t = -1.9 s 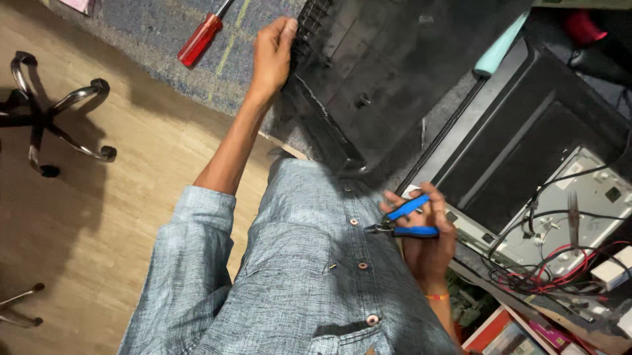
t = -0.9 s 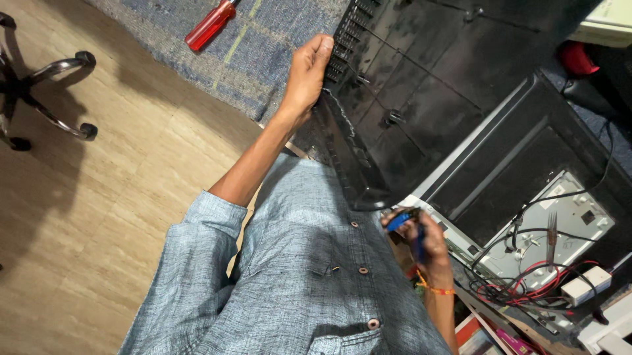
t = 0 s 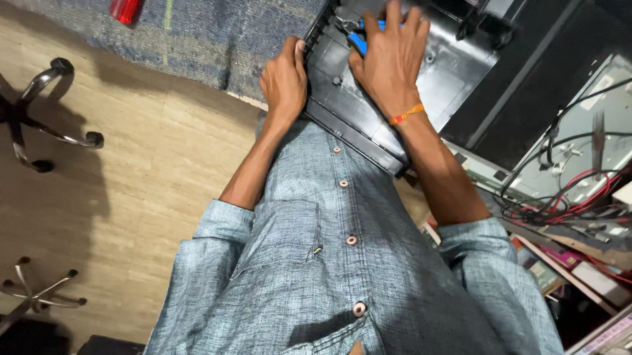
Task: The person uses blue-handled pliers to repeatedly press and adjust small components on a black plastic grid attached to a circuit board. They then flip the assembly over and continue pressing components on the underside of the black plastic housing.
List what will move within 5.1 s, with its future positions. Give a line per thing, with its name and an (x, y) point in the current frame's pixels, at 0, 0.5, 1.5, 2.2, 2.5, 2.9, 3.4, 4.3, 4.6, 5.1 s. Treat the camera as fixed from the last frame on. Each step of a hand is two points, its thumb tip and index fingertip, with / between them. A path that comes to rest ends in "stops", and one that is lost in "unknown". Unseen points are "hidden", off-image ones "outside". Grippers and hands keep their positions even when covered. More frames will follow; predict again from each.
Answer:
black plastic housing: (415, 69) (406, 74) (406, 74) (404, 69) (405, 69) (405, 78) stops
blue-handled pliers: (363, 35) (355, 38) hidden (340, 34) (344, 38) (354, 36) (367, 33) (347, 48) (344, 48) (340, 48)
right hand: (355, 53)/(366, 17) (353, 53)/(360, 30) unknown

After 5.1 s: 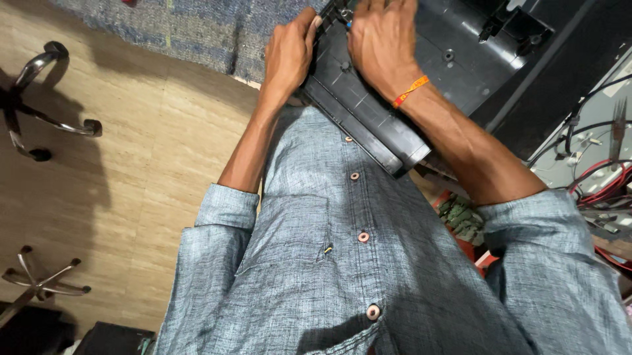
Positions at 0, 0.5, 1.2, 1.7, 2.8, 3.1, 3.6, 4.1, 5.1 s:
black plastic housing: (427, 61) (427, 59) (420, 69) (420, 72) (419, 69) (417, 69) (419, 68) (419, 70) (417, 66)
blue-handled pliers: (353, 24) (357, 22) (373, 13) (369, 25) (361, 36) (360, 36) (359, 37) (351, 37) (361, 26)
right hand: (357, 29)/(370, 11) (358, 33)/(369, 14) (382, 40)/(361, 11) (361, 50)/(362, 19) (358, 61)/(354, 31) (359, 59)/(354, 28) (352, 59)/(352, 31) (348, 49)/(365, 25) (355, 43)/(351, 15)

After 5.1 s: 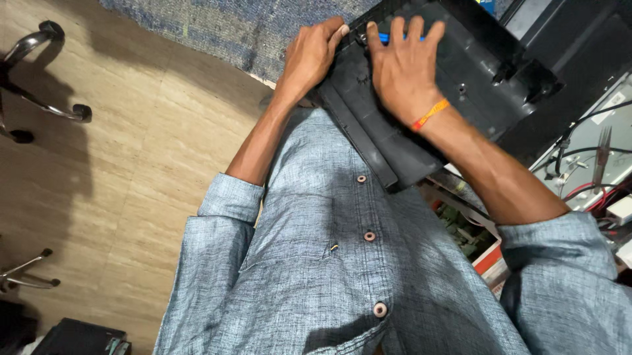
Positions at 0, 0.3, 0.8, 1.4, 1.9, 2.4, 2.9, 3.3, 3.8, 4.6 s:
blue-handled pliers: (386, 39) (386, 28) (404, 39) (370, 59) (362, 52) (360, 51) (371, 51) (427, 54) (403, 41) (396, 41)
right hand: (379, 55)/(378, 27) (399, 31)/(374, 24) (399, 64)/(382, 23) (369, 80)/(374, 47) (359, 71)/(374, 44) (361, 56)/(377, 56) (370, 68)/(378, 45) (421, 74)/(416, 37) (401, 56)/(411, 27) (394, 55)/(404, 32)

